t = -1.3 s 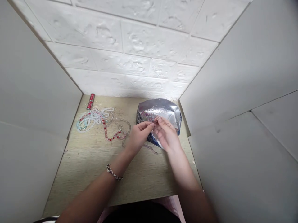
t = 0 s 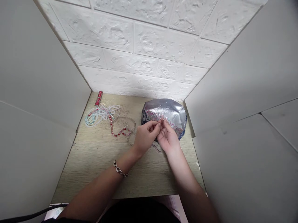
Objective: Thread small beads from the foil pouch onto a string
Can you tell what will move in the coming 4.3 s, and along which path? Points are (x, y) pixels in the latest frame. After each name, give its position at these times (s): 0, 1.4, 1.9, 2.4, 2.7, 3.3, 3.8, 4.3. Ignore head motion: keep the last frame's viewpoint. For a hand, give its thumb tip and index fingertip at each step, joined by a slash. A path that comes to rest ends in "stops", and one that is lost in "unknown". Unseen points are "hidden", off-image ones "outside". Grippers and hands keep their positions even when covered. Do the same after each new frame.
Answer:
thin beading string: (160, 125) (160, 124) (159, 124) (159, 123) (157, 122) (163, 127) (167, 131) (175, 132)
left hand: (160, 125)/(161, 127) (160, 125)/(161, 128) (160, 125)/(160, 128) (159, 124)/(161, 126) (159, 122)/(160, 128) (165, 127)/(168, 127) (161, 125)/(173, 139) (170, 138)/(168, 145)
right hand: (163, 120)/(163, 119) (163, 120)/(163, 119) (162, 120)/(163, 119) (160, 121)/(160, 120) (159, 122)/(159, 120) (166, 125)/(161, 123) (174, 131)/(169, 129) (193, 124)/(186, 120)

